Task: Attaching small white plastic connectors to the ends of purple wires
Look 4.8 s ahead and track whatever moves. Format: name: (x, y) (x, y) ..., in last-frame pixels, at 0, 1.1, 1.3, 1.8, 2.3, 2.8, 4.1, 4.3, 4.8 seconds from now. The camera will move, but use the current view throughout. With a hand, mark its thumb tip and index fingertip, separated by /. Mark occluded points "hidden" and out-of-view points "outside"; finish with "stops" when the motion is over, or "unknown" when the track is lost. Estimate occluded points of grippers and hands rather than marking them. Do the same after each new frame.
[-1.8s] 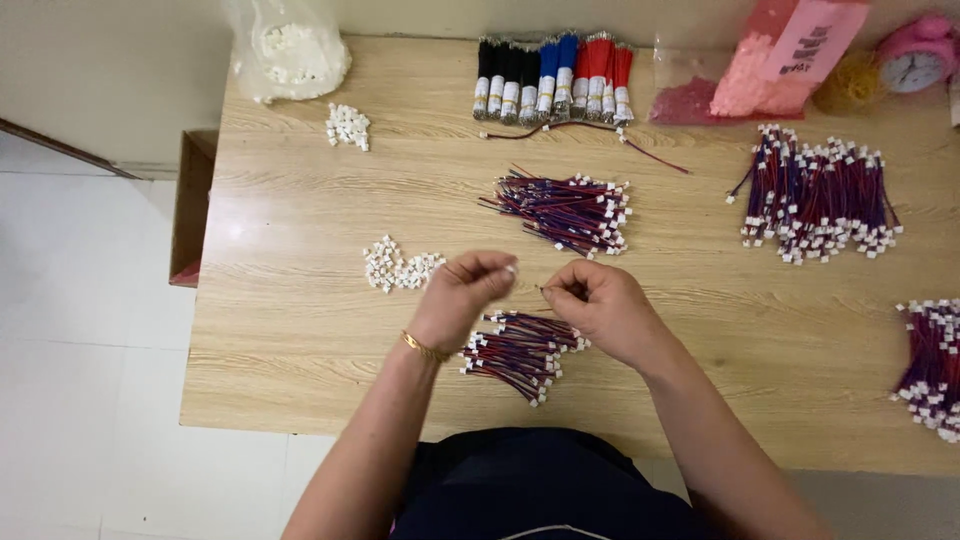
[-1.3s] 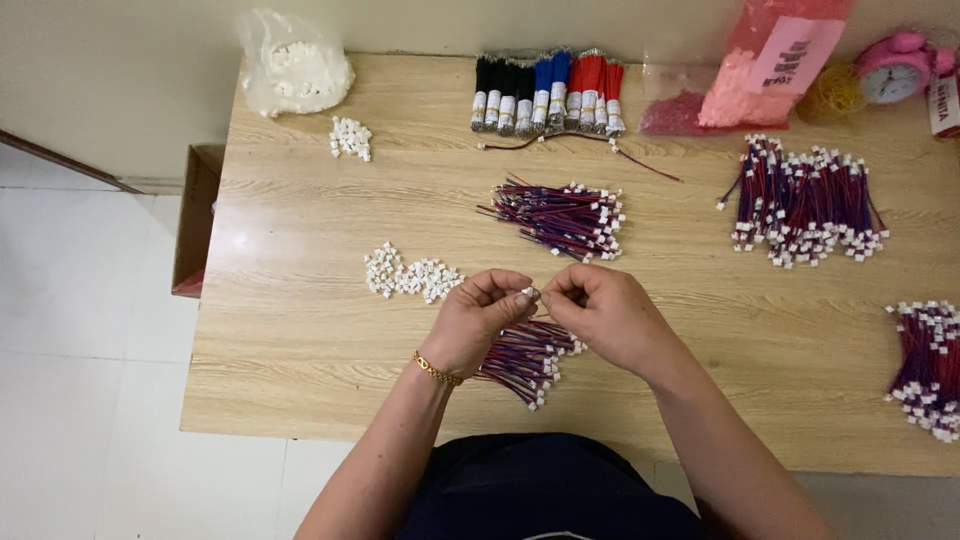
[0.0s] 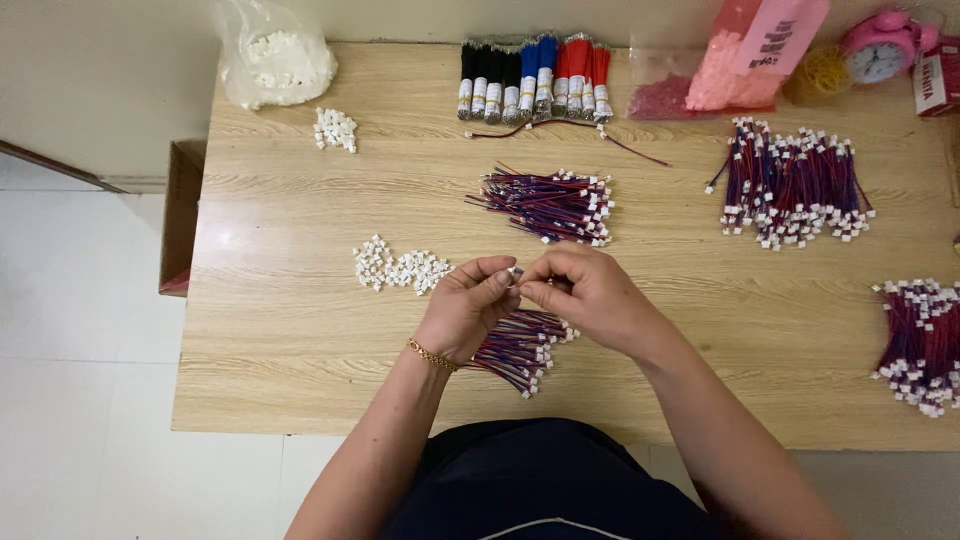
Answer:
purple wire pair: (521, 276) (521, 283) (524, 311) hidden hidden hidden hidden hidden hidden
purple wire pair: hidden hidden hidden hidden hidden (582, 229) (549, 259) (538, 270) hidden
left hand: (507, 275)/(511, 264) (514, 287)/(516, 277) (507, 310)/(504, 306) (483, 316)/(484, 306) (500, 299)/(504, 288) (578, 234)/(579, 216) (525, 264)/(529, 264) (533, 276)/(539, 274) (644, 282)/(651, 268)
right hand: (525, 285)/(523, 283) (529, 287)/(535, 288) (543, 283)/(543, 273) (581, 208)/(578, 195) (579, 203)/(580, 198) (593, 241)/(591, 226) (568, 255)/(569, 228) (544, 273)/(550, 276) unknown

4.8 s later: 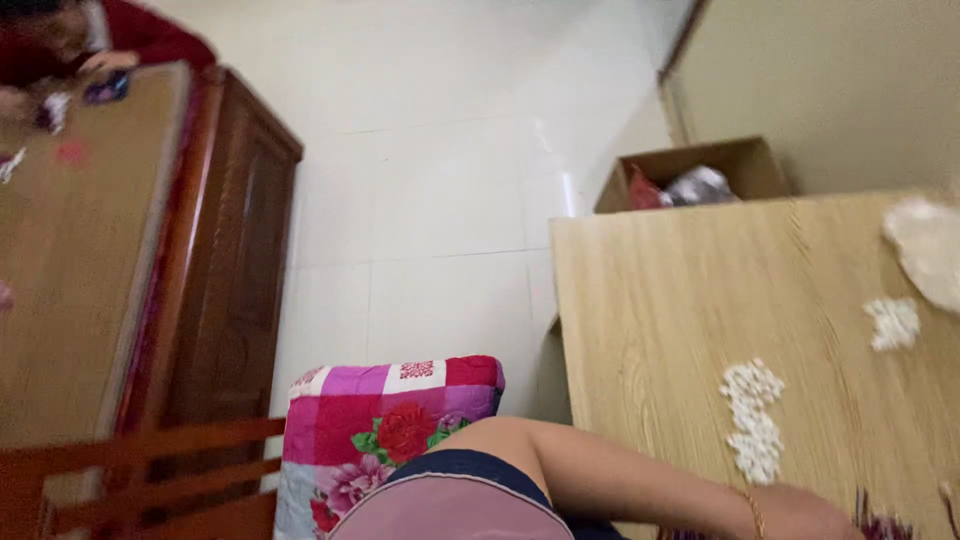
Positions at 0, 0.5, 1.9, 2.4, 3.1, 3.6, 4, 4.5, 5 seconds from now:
purple wire pair: hidden hidden (731, 474) (765, 478) (806, 519) (807, 522) (809, 515) stops
left hand: outside (783, 469)/(785, 475) (657, 384)/(652, 378) (742, 435)/(736, 441) (767, 469)/(765, 485) (770, 474)/(766, 491) (768, 472)/(758, 473) (779, 494)/(777, 494) (769, 473)/(772, 477)

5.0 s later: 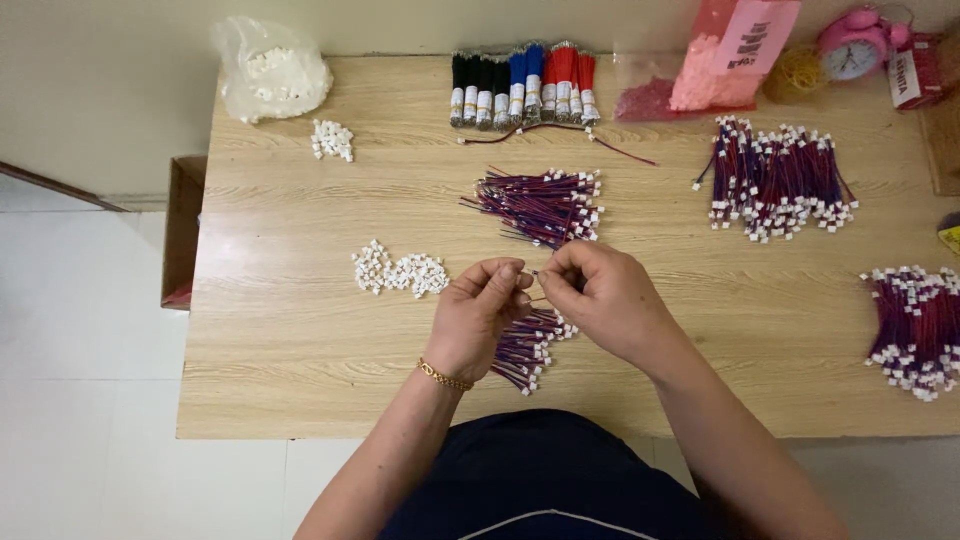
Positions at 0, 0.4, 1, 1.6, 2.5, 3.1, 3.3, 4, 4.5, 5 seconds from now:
purple wire pair: (535, 273) (533, 275) (530, 275) (528, 278) (533, 269) (530, 256) (531, 256) (530, 261) (528, 263) (522, 304)
left hand: (510, 268)/(519, 266) (504, 264)/(517, 262) (504, 266)/(517, 264) (511, 266)/(519, 266) (516, 263)/(524, 262) (512, 244)/(519, 240) (512, 246)/(514, 236) (510, 251)/(512, 240) (510, 257)/(507, 244) (503, 310)/(502, 305)
right hand: (545, 282)/(551, 283) (539, 284)/(548, 287) (535, 286)/(543, 288) (532, 283)/(542, 286) (539, 273)/(545, 277) (538, 267)/(534, 261) (538, 265)/(542, 266) (545, 260)/(550, 269) (546, 262)/(549, 273) (537, 307)/(539, 302)

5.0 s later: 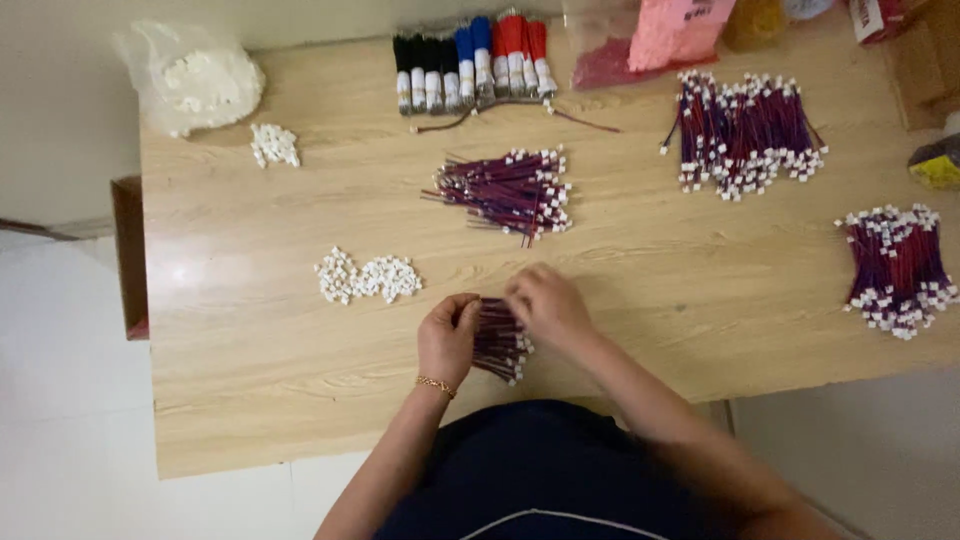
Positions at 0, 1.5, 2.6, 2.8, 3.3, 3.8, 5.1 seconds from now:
purple wire pair: hidden (513, 234) (493, 262) (493, 262) (492, 257) (492, 254) (482, 309)
left hand: (478, 309)/(477, 304) (508, 238)/(515, 237) (481, 268)/(487, 268) (482, 266)/(484, 266) (477, 260)/(481, 260) (481, 258)/(484, 258) (480, 317)/(478, 315)
right hand: (512, 303)/(514, 296) (518, 238)/(520, 219) (504, 263)/(512, 268) (505, 269)/(516, 265) (510, 260)/(510, 265) (509, 259)/(509, 262) (488, 315)/(495, 312)

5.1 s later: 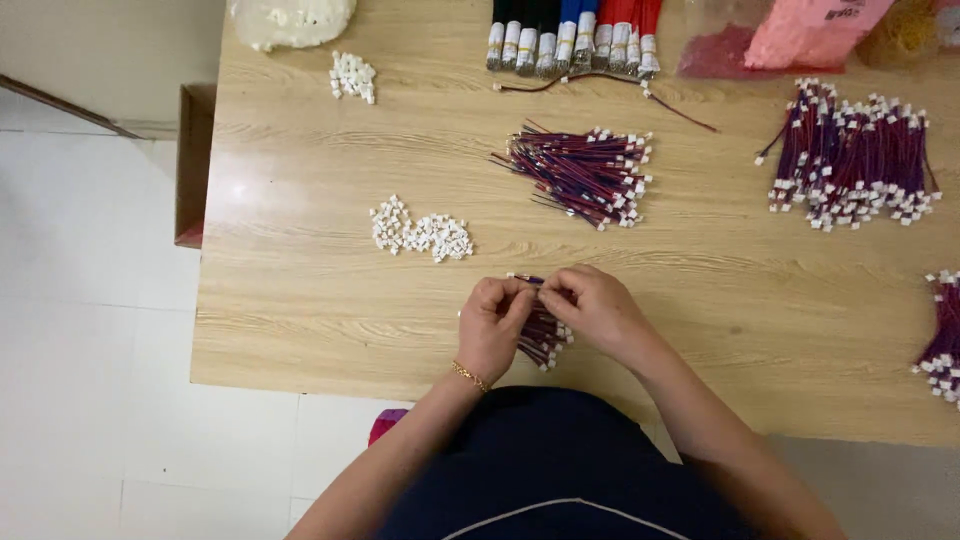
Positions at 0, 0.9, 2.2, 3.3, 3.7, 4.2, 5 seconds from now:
purple wire pair: (534, 283) (557, 245) (574, 260) (572, 266) (577, 262) (573, 262) (568, 270)
left hand: (530, 291)/(527, 289) (477, 222)/(466, 214) (549, 255)/(556, 244) (557, 259)/(560, 262) (559, 259)/(563, 260) (547, 257)/(556, 244) (551, 263)/(558, 254)
right hand: (540, 291)/(546, 289) (560, 249)/(560, 254) (583, 266)/(581, 271) (579, 272)/(581, 276) (584, 266)/(585, 272) (582, 272)/(585, 277) (578, 275)/(584, 279)

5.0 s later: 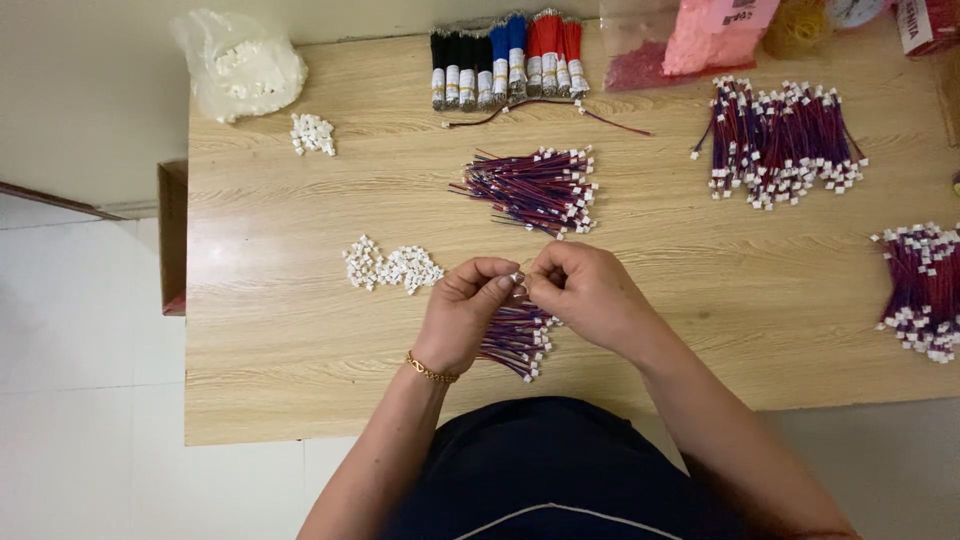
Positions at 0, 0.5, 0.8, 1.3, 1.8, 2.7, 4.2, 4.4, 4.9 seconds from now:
purple wire pair: (523, 280) (523, 280) (520, 275) (521, 268) (521, 267) (518, 299) hidden hidden hidden
small white plastic connector: (516, 276) (518, 279) (514, 272) (510, 268) (511, 268) (484, 297) hidden hidden hidden
purple wire pair: hidden hidden hidden hidden hidden hidden (551, 260) (548, 262) (520, 273)
left hand: (509, 277)/(515, 268) (515, 280)/(521, 271) (510, 274)/(515, 265) (504, 269)/(509, 260) (505, 271)/(512, 260) (483, 312)/(485, 306) (505, 275)/(512, 278) (502, 275)/(509, 276) (512, 275)/(518, 280)
right hand: (531, 284)/(537, 286) (530, 283)/(536, 287) (528, 280)/(528, 283) (528, 276)/(537, 277) (531, 271)/(542, 273) (583, 250)/(590, 238) (594, 256)/(593, 246) (590, 245)/(591, 226) (528, 273)/(530, 279)

